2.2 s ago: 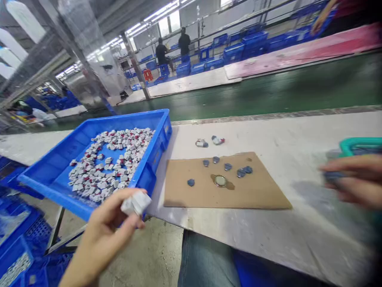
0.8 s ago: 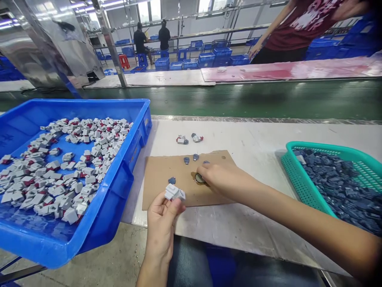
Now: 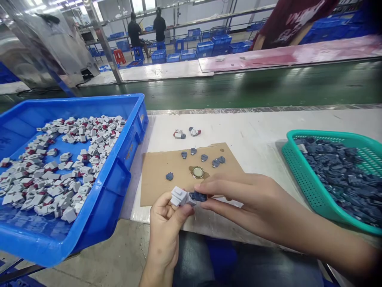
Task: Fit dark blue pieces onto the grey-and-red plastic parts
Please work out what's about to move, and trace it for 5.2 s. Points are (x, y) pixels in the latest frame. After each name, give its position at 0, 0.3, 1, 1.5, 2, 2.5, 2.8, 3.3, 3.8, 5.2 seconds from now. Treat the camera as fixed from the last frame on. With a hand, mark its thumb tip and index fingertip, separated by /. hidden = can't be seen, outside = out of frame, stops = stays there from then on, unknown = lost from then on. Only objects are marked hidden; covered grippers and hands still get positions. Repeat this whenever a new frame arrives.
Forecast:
grey-and-red plastic part: (181, 197) (188, 201) (185, 199) (199, 204) (194, 203) (189, 198) (185, 200) (203, 214) (199, 206) (203, 202)
dark blue plastic piece: (198, 196) (204, 204) (198, 197) (203, 197) (199, 196) (195, 194) (196, 195) (218, 222) (216, 215) (209, 210)
left hand: (193, 200)/(185, 190) (198, 206)/(190, 196) (192, 202)/(191, 193) (201, 203)/(206, 197) (196, 200)/(200, 189) (189, 198)/(192, 190) (196, 203)/(192, 193) (205, 211)/(211, 217) (206, 196)/(212, 209) (196, 187)/(203, 203)
right hand: (209, 200)/(198, 193) (211, 205)/(193, 199) (200, 213)/(186, 185) (196, 203)/(187, 179) (192, 202)/(185, 183) (182, 200)/(183, 179) (193, 203)/(197, 169) (206, 168)/(188, 171) (202, 165)/(186, 174) (222, 167)/(202, 166)

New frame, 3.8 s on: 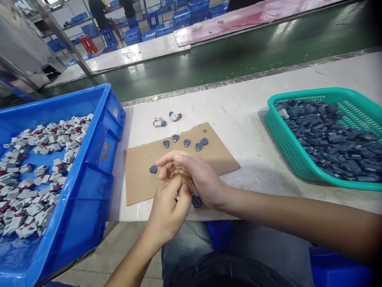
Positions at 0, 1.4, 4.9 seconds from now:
grey-and-red plastic part: (179, 196) (184, 190) hidden
left hand: (186, 183)/(193, 196) (176, 176)/(185, 191) outside
right hand: (171, 154)/(158, 167) (196, 150)/(177, 154) unknown

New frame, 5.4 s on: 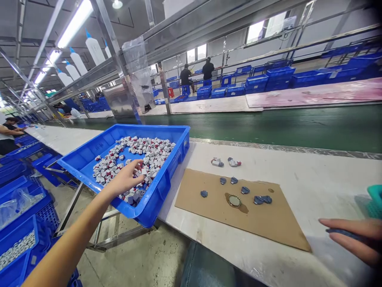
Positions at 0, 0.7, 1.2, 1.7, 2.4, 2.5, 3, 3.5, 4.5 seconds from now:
grey-and-red plastic part: hidden (197, 243) hidden hidden (197, 225) (195, 225) (196, 223) (214, 220) (231, 232)
dark blue plastic piece: hidden (251, 210) (246, 207) (245, 205) hidden hidden hidden (238, 204) (246, 232)
left hand: (145, 176)/(147, 168) (196, 229)/(209, 244) unknown

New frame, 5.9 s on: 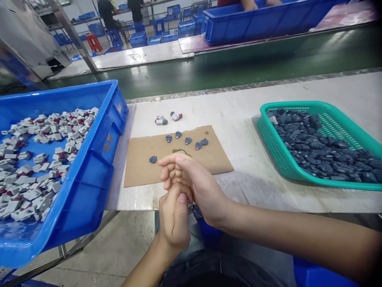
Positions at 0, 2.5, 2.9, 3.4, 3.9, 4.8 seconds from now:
dark blue plastic piece: hidden hidden hidden (244, 157) (208, 158) (188, 151)

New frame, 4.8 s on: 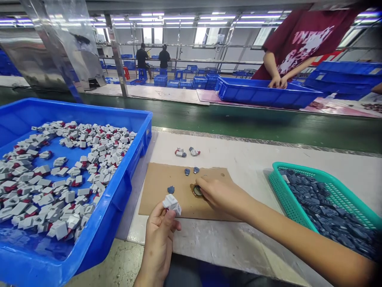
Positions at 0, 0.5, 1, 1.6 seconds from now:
grey-and-red plastic part: (172, 205) (178, 211) (180, 215) (185, 218)
dark blue plastic piece: (213, 193) (203, 187) (193, 210) (198, 217)
left hand: (175, 208)/(174, 199) (187, 215)/(180, 204) (190, 219)/(185, 213) (194, 224)/(188, 215)
right hand: (204, 189)/(205, 193) (206, 190)/(206, 190) (201, 215)/(196, 210) (203, 220)/(199, 221)

